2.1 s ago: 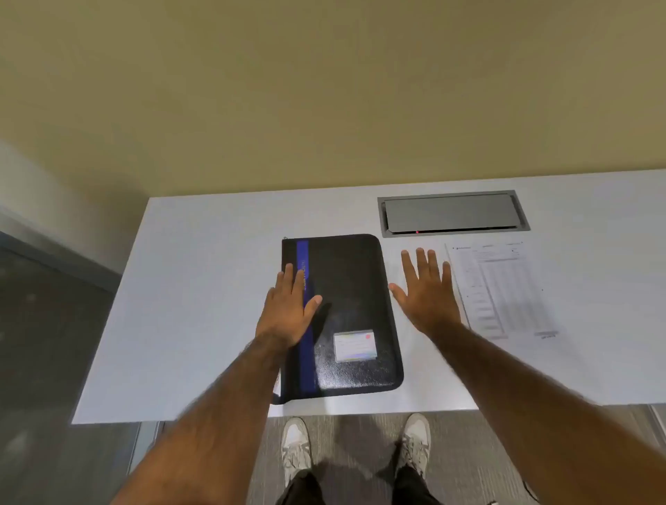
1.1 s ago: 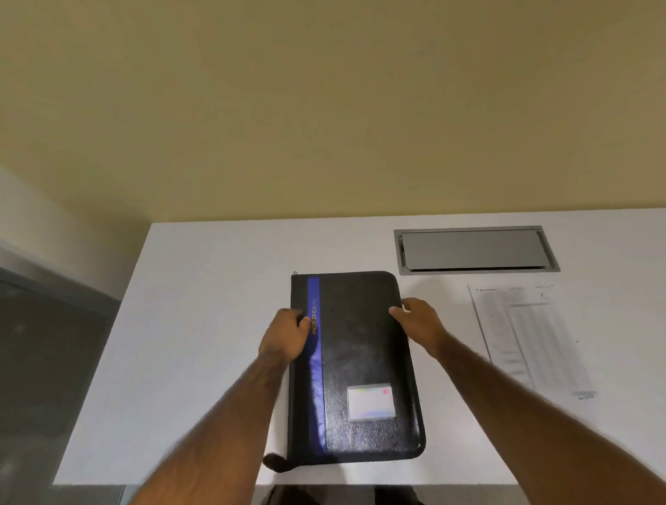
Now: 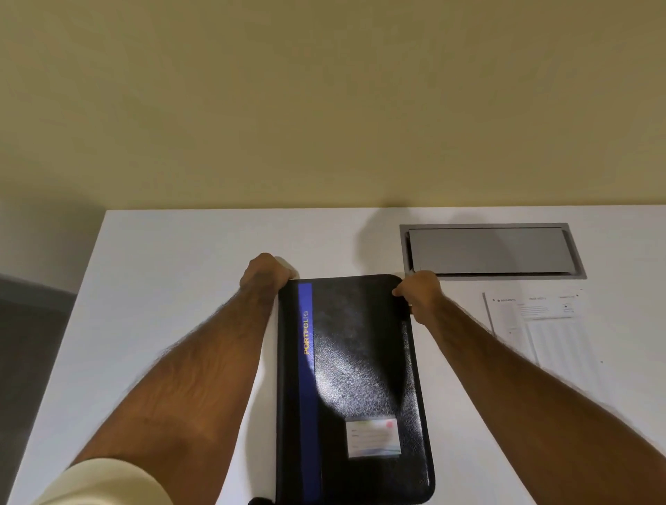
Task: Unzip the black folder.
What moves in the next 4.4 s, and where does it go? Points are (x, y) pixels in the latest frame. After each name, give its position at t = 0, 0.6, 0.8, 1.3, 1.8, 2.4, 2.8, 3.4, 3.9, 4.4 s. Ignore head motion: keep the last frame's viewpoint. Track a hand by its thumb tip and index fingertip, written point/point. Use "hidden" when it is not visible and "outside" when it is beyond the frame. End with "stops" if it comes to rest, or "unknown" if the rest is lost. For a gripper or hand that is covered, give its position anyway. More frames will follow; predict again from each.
black zippered portfolio folder: (351, 384) (353, 384) (354, 385) (358, 387) (360, 385) (360, 385) (358, 387) (355, 385) (357, 383) (354, 371)
left hand: (291, 278)/(285, 282) (291, 263)/(281, 258) (299, 260)/(289, 257) (381, 266)/(370, 260) (391, 267)/(392, 275) (386, 283)/(393, 282) (382, 279)/(390, 282) (373, 273)/(383, 277) (370, 272)/(386, 278) (369, 260)/(377, 263)
right hand: (394, 292)/(402, 286) (398, 292)/(405, 285) (403, 292)/(406, 290) (398, 292)/(399, 288) (400, 273)/(396, 278) (403, 279)/(403, 284) (400, 279)/(402, 284) (395, 282)/(386, 273) (409, 285)/(406, 290) (420, 337)/(415, 340)

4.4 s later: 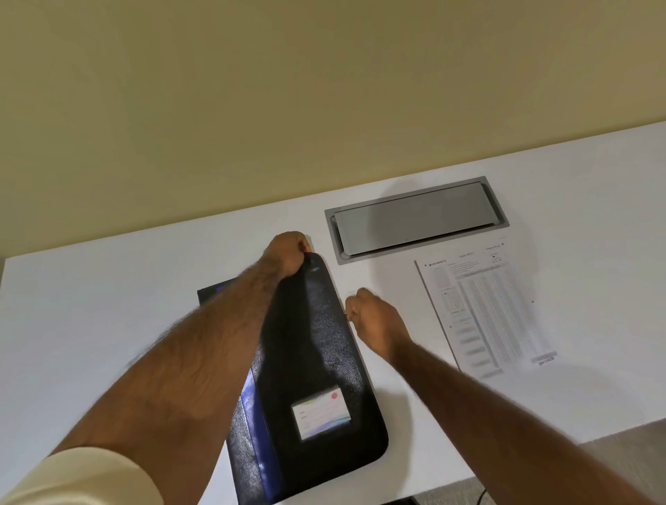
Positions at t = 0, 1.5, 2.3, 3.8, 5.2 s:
left hand: (294, 253)/(305, 254) (339, 328)/(346, 318) (379, 430)/(389, 432) outside outside
right hand: (358, 317)/(353, 322) (400, 426)/(395, 429) (380, 463)/(378, 462) (364, 403)/(366, 419) (356, 416)/(363, 420)

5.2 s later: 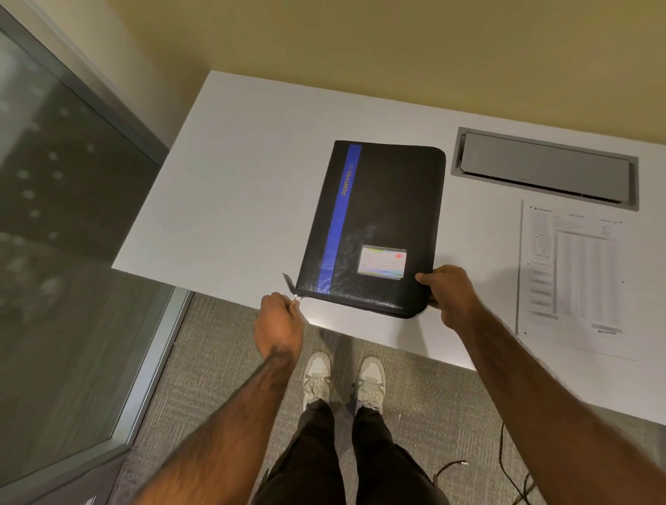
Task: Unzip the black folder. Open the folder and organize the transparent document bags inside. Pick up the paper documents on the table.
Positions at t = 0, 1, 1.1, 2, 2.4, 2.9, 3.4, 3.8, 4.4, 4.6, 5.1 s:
black zippered portfolio folder: (375, 225) (354, 211) (350, 210) (306, 215) (305, 213) (304, 218) stops
left hand: (293, 301)/(291, 307) (302, 282)/(299, 266) (291, 279)/(296, 274) (244, 268)/(253, 289) (304, 261)/(301, 232) (304, 269)/(299, 234) (343, 272)/(338, 242) (497, 292)/(493, 246) (531, 307)/(538, 259) stops
right hand: (419, 276)/(424, 279) (312, 242)/(315, 239) (297, 250)/(300, 245) (362, 298)/(362, 272) (369, 294)/(370, 281) (367, 297)/(373, 276) (459, 299)/(474, 280) (590, 289)/(597, 269) (602, 254)/(616, 222) (602, 241)/(620, 219) (624, 271)/(620, 261)

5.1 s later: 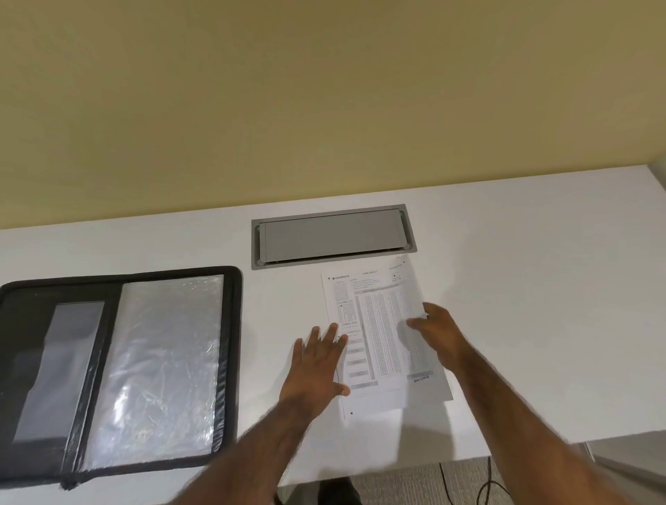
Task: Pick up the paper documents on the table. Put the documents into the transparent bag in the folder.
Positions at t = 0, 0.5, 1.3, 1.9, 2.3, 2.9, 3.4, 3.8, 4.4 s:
stack of printed paper documents: (383, 333) (367, 296) (376, 288) (377, 289) (376, 290) (376, 291) (272, 276) (143, 250) (155, 208)
left hand: (347, 384)/(341, 331) (343, 293)/(343, 282) (349, 290)/(342, 275) (345, 284)/(339, 273) (345, 290)/(341, 281) (343, 289)/(337, 278) (235, 266)/(231, 251) (102, 235)/(107, 222) (141, 311)/(142, 298)
right hand: (407, 321)/(406, 309) (406, 303)/(400, 279) (407, 303)/(409, 281) (411, 304)/(408, 282) (408, 304)/(405, 280) (412, 306)/(407, 284) (332, 290)/(324, 286) (202, 253)/(202, 250) (199, 211)/(189, 214)

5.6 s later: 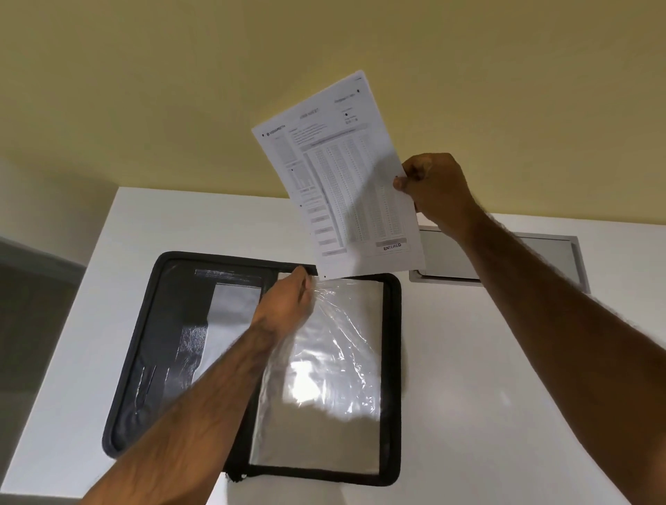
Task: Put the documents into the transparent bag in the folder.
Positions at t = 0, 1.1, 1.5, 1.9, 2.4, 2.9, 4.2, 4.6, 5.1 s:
stack of printed paper documents: (341, 182) (299, 222) (304, 221) (316, 223) (320, 226) (321, 225) (324, 233) (328, 238) (329, 264)
left hand: (310, 285)/(306, 289) (354, 288)/(354, 294) (368, 289)/(363, 290) (375, 285)/(370, 283) (376, 284)/(373, 284) (375, 271)/(378, 275) (365, 264)/(366, 260) (372, 272)/(374, 269) (375, 273)/(377, 271)
right hand: (398, 181)/(398, 186) (342, 215)/(352, 217) (347, 217)/(357, 221) (359, 219)/(369, 224) (364, 222)/(369, 228) (362, 224)/(369, 230) (360, 254)/(356, 261) (363, 251)/(365, 247) (365, 247)/(367, 248)

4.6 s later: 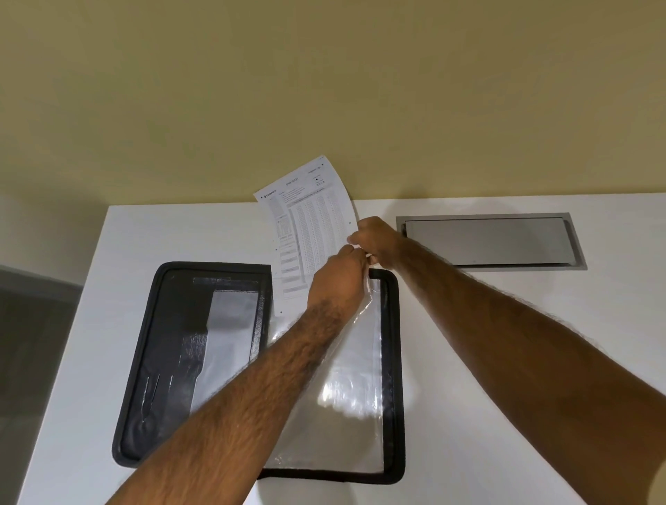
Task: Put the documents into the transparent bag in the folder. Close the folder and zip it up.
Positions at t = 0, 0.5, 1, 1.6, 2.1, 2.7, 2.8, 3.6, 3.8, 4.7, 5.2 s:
stack of printed paper documents: (313, 237) (318, 263) (326, 270) (324, 278) (322, 340) (321, 356) (321, 358) (327, 371) stops
left hand: (358, 267)/(360, 264) (362, 268)/(364, 266) (324, 286)/(327, 287) (340, 275)/(341, 285) (334, 273)/(340, 278) (333, 283)/(330, 283) (331, 286)/(325, 286) (309, 325)/(288, 292) (314, 354)/(289, 320) (299, 387)/(280, 371) (318, 431)/(288, 387)
right hand: (350, 247)/(351, 243) (352, 243)/(354, 244) (360, 258)/(359, 250) (365, 222)/(348, 213) (363, 269)/(348, 265) (354, 282)/(357, 282) (353, 280)/(358, 282) (371, 278)/(368, 282) (354, 314)/(368, 286) (376, 384)/(384, 361) (360, 404)/(381, 364)

